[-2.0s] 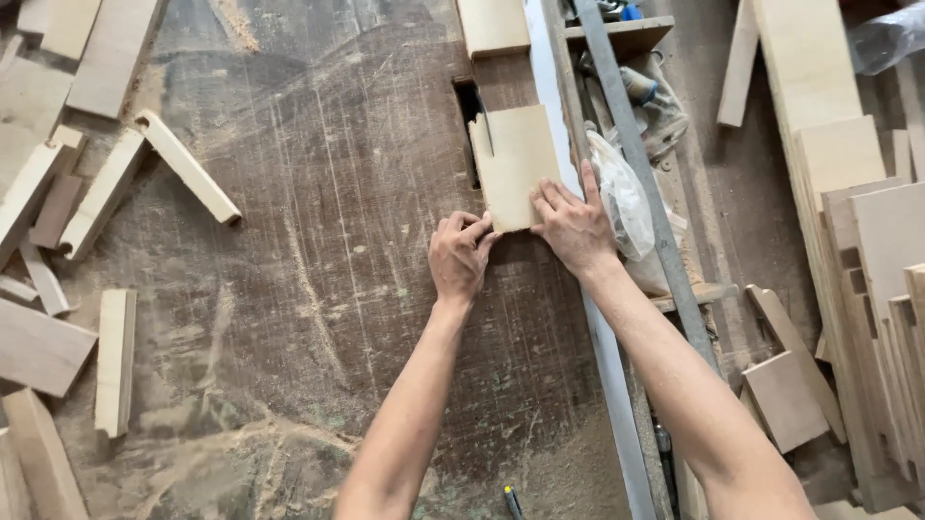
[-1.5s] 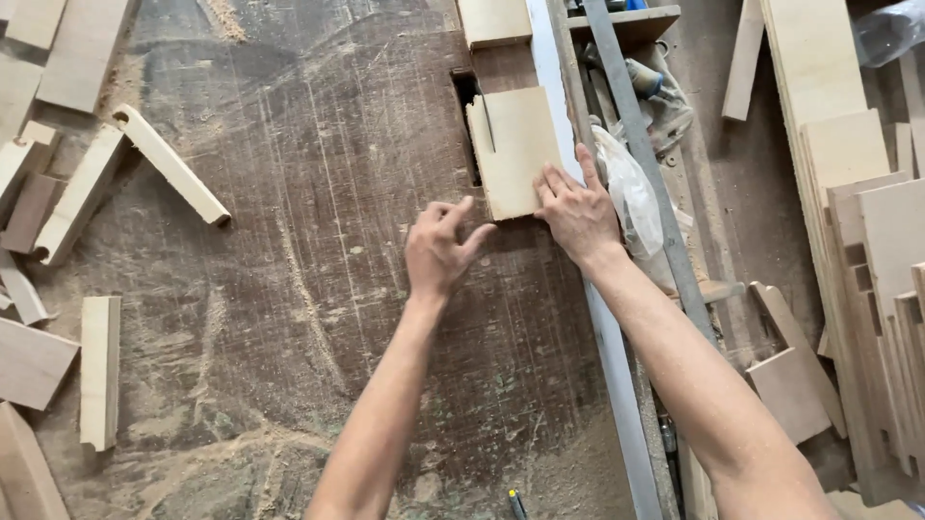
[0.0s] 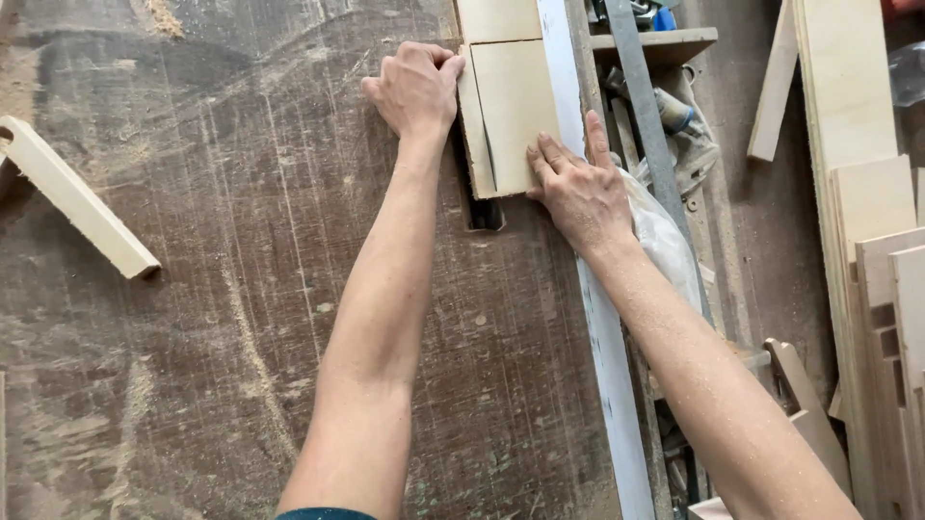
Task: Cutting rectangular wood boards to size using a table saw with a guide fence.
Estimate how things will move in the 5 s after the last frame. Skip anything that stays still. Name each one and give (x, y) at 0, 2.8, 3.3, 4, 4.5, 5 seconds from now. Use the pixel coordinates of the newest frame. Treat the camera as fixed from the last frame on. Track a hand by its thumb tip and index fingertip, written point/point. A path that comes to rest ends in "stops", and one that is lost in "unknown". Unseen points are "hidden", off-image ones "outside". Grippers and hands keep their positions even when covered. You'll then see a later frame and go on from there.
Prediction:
small pale plywood board: (515, 116) (532, 73) stops
squarish pale plywood board: hidden hidden outside (548, 454) (531, 390) (510, 284)
right hand: (527, 192)/(529, 145) outside outside outside/(596, 487) (583, 435)/(592, 400) (563, 337)/(567, 300)

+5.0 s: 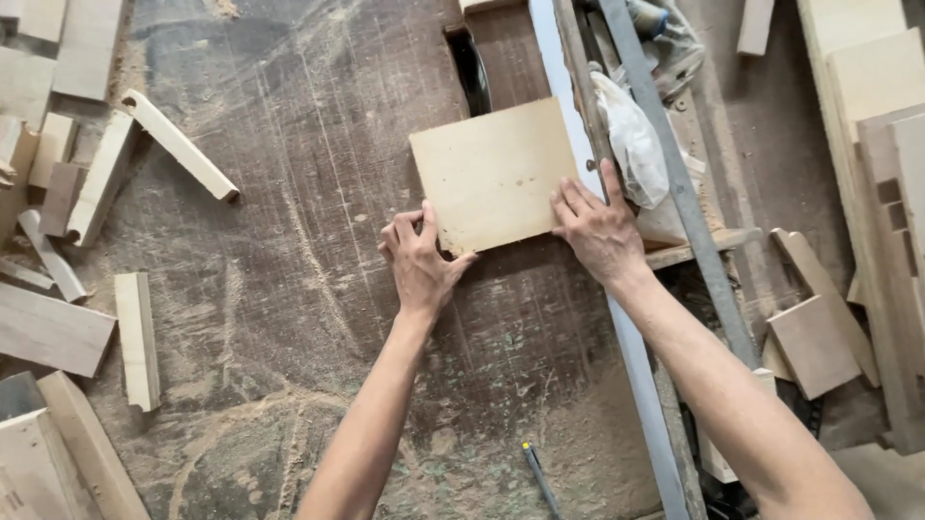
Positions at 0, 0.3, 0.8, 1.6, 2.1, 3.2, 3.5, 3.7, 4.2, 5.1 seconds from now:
squarish pale plywood board: (494, 176) (487, 146) (472, 90) (493, 14) outside outside stops
small rectangular plywood piece: hidden hidden hidden (428, 49) (392, 178) (546, 223) (532, 176) (527, 161) (517, 123) (512, 74)
left hand: (472, 262)/(427, 206) (462, 232)/(419, 178) (449, 175)/(401, 120) (437, 124)/(401, 43) (398, 236)/(363, 171) (541, 302)/(515, 245) (528, 256)/(503, 198) (522, 238)/(497, 181) (496, 195)/(470, 148) (459, 32)/(448, 38)
right hand: (555, 231)/(554, 196) (549, 203)/(547, 168) (532, 147)/(530, 110) (509, 86)/(511, 45) outside (575, 282)/(570, 257) (560, 238)/(555, 209) (554, 221)/(550, 192) (544, 182)/(536, 153) (530, 125)/(523, 102)

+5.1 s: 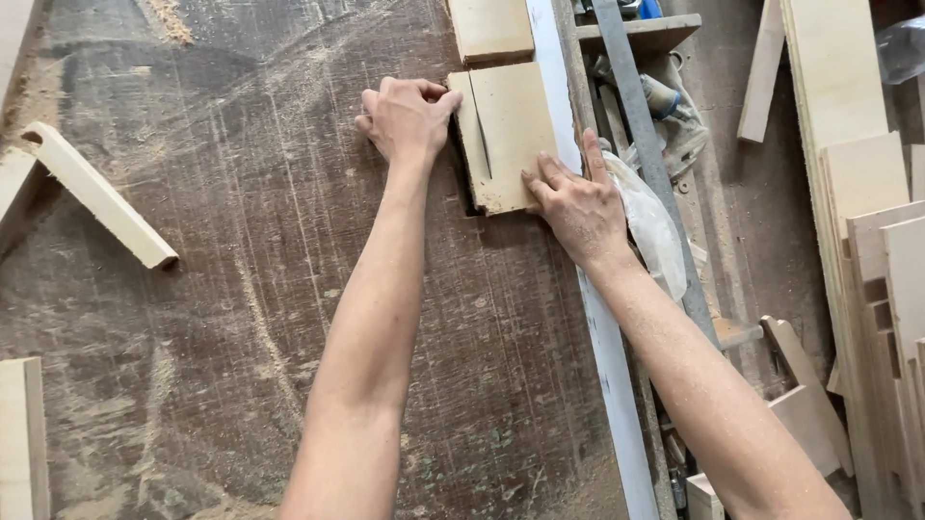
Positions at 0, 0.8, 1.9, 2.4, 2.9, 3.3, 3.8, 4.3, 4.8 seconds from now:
small rectangular plywood piece: (509, 137) (508, 100) outside stops
thin plywood offcut strip: hidden (463, 109) (46, 117) outside stops
large rectangular plywood board: hidden hidden hidden hidden hidden hidden outside outside (443, 450)
left hand: (458, 94)/(444, 97) (445, 53)/(448, 58) (31, 142)/(38, 91) unknown
right hand: (530, 201)/(524, 176) (515, 164)/(514, 136) (587, 55)/outside unknown

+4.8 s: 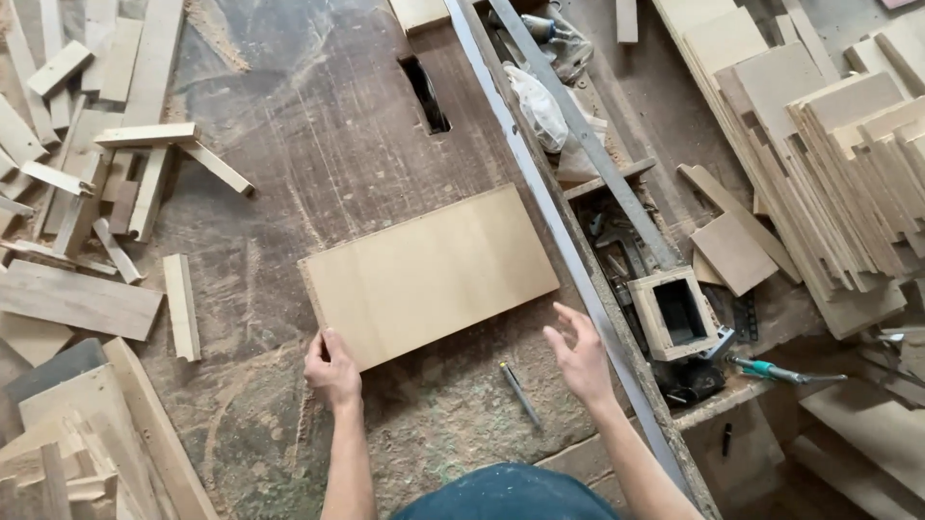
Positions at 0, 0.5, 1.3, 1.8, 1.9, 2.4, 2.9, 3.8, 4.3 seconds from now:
large rectangular plywood board: (429, 277) (439, 307) (498, 262) (504, 258) (497, 253) (495, 225) (483, 206) (498, 238) (489, 302)
gray pen with yellow tip: (520, 396) (520, 396) (483, 411) (518, 419) (504, 412) stops
left hand: (328, 335)/(323, 333) (347, 370)/(363, 389) (543, 349)/(548, 350) (523, 370)/(493, 345) (506, 369)/(455, 328) (487, 345)/(455, 303) (485, 332)/(450, 289) (503, 315)/(463, 310) (497, 360)/(467, 343)
right hand: (543, 330)/(551, 307) (514, 324)/(529, 323) (538, 427)/(539, 416) (545, 425)/(547, 411) (546, 413)/(546, 396) (556, 343)/(555, 319) (560, 312)/(552, 271) (556, 372)/(562, 331) (562, 404)/(570, 371)

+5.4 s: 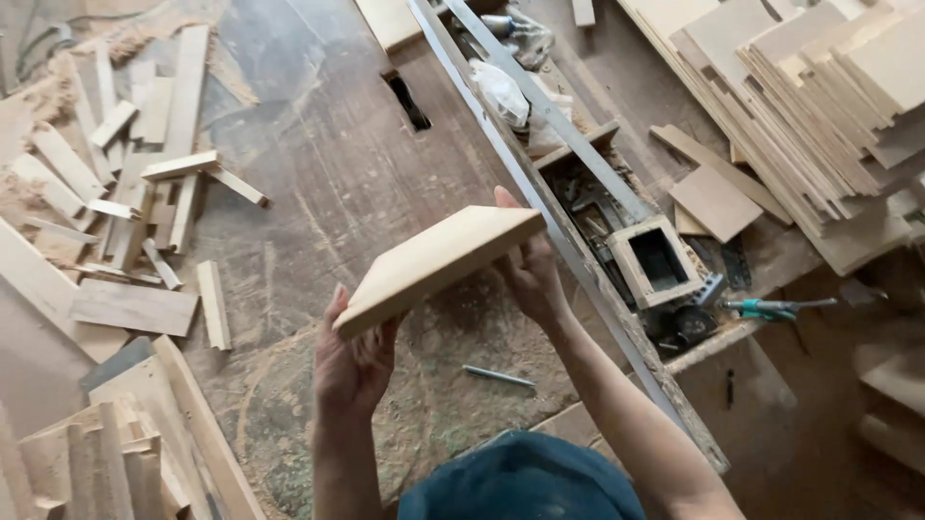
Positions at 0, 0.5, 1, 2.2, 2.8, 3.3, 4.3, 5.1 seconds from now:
large rectangular plywood board: (438, 266) (400, 262) (414, 201) (429, 222) (476, 234) (475, 211) (435, 149) (408, 96)
left hand: (338, 285)/(376, 286) (326, 298)/(338, 252) (366, 206)/(365, 213) (463, 212)/(427, 171) (500, 347)/(446, 295) (497, 321)/(446, 269) (454, 242)/(407, 200) (420, 175)/(376, 139)
right hand: (482, 253)/(499, 196) (469, 236)/(470, 204) (505, 230)/(505, 228) (480, 311)/(482, 262) (543, 304)/(544, 274) (545, 304)/(534, 266) (506, 217)/(497, 186) (474, 157)/(464, 129)

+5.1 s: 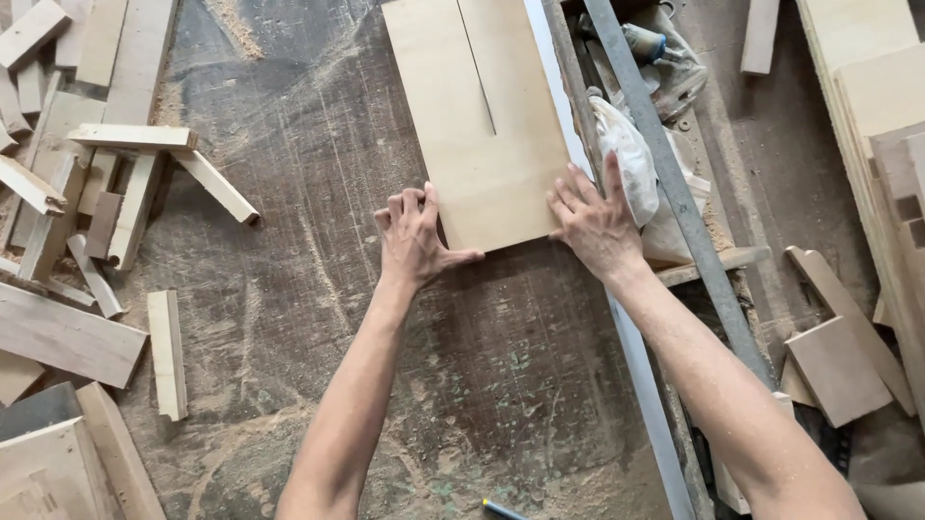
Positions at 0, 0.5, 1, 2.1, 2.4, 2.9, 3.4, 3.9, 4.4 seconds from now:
large rectangular plywood board: (478, 116) (472, 80) (467, 61) outside stops
long narrow plywood board: hidden hidden hidden (359, 188) (437, 308) (561, 361) (575, 330) (560, 271) (542, 212)
left hand: (480, 260)/(426, 186) (464, 203)/(412, 133) (454, 168)/(402, 96) (392, 328)/(355, 249) (464, 447)/(435, 378) (564, 484)/(548, 423) (588, 472)/(568, 402) (572, 414)/(554, 341) (553, 353)/(534, 277)
right hand: (552, 234)/(550, 194) (539, 186)/(535, 142) (526, 149)/(520, 103) outside (599, 316)/(595, 293) (603, 491)/(599, 465) (630, 445)/(609, 412) (605, 394)/(596, 353) (588, 325)/(577, 292)

